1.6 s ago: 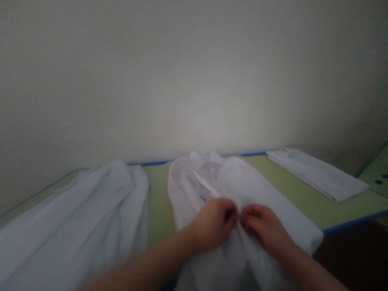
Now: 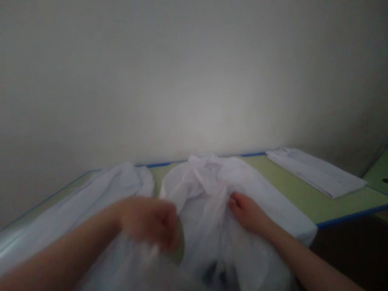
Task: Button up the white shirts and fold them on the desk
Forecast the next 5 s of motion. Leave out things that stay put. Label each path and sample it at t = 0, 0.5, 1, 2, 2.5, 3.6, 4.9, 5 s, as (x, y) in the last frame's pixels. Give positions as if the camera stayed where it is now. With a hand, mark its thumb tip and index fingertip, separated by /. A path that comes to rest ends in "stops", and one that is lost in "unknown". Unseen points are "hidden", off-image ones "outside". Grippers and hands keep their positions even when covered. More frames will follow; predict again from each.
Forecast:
white long-sleeved shirt: (218, 220) (227, 220) (233, 216) (244, 238) (244, 238) (242, 233) stops
left hand: (171, 254)/(151, 259) (223, 239)/(212, 242) (248, 247)/(239, 255) outside outside outside outside outside
right hand: (231, 201)/(228, 206) (241, 222)/(234, 216) (266, 234)/(277, 248) outside outside outside outside outside

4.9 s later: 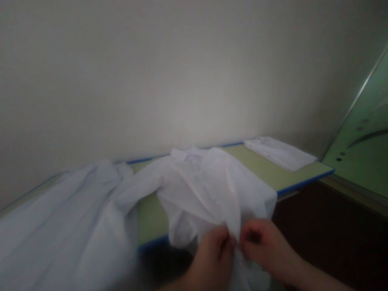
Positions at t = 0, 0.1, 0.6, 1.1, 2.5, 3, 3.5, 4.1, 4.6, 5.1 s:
white long-sleeved shirt: (212, 207) (212, 207) (212, 206) (213, 206) (206, 203) (206, 196) (206, 193) (205, 192) stops
left hand: (235, 240)/(242, 250) (235, 241)/(242, 251) (233, 237)/(243, 241) (234, 242)/(240, 253) (149, 183)/(144, 181) (129, 141)/(121, 141) (143, 162)/(148, 162) (178, 152)/(178, 152) (177, 157)/(183, 152) (186, 146)/(188, 145)
right hand: (243, 247)/(243, 251) (245, 247)/(245, 249) (241, 249)/(237, 252) (245, 243)/(246, 251) (239, 162)/(240, 163) (254, 125)/(259, 126) (237, 143)/(238, 145) (220, 149)/(219, 150) (214, 155)/(210, 151) (207, 143)/(206, 147)

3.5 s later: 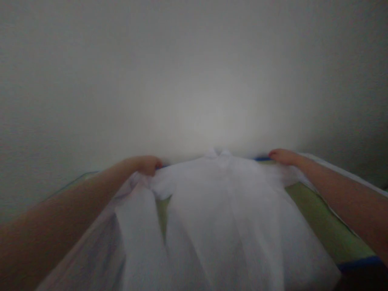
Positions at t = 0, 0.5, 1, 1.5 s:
left hand: (154, 176)/(160, 175) (195, 164)/(194, 163) (193, 171)/(201, 164) (204, 158)/(207, 156)
right hand: (269, 157)/(269, 159) (245, 164)/(244, 164) (240, 174)/(234, 166) (230, 156)/(229, 160)

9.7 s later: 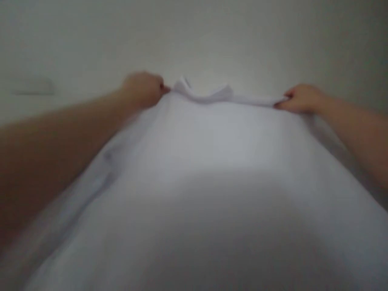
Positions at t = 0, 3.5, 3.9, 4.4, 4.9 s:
white long-sleeved shirt: (221, 202) (235, 287) (246, 248) (245, 223) (254, 222)
left hand: (170, 88)/(158, 86) (208, 149)/(211, 142) (236, 183)/(245, 159) (220, 120)/(208, 129) (247, 127)/(255, 104)
right hand: (276, 107)/(286, 104) (230, 162)/(220, 146) (224, 174)/(215, 164) (250, 144)/(230, 145) (239, 143)/(236, 140)

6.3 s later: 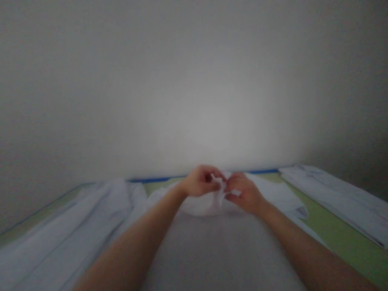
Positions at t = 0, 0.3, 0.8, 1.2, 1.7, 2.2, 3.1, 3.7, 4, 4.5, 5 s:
white long-sleeved shirt: (218, 242) (219, 242) (221, 238) (223, 237) (225, 234) (227, 232) (229, 232) (230, 229) stops
left hand: (221, 186)/(221, 182) (217, 184)/(215, 185) (223, 182)/(216, 187) (224, 182)/(219, 187) (224, 181)/(220, 189) (234, 188)/(226, 191) (233, 185)/(224, 190) (234, 183)/(226, 188) (233, 185)/(227, 187) (220, 164)/(215, 169) (214, 156)/(213, 159)
right hand: (224, 198)/(225, 195) (230, 190)/(227, 189) (227, 187)/(227, 189) (229, 185)/(229, 187) (229, 186)/(226, 185) (232, 184)/(231, 185) (232, 181)/(233, 185) (233, 181)/(234, 184) (234, 181)/(235, 184) (231, 192)/(231, 180) (234, 185)/(234, 187)

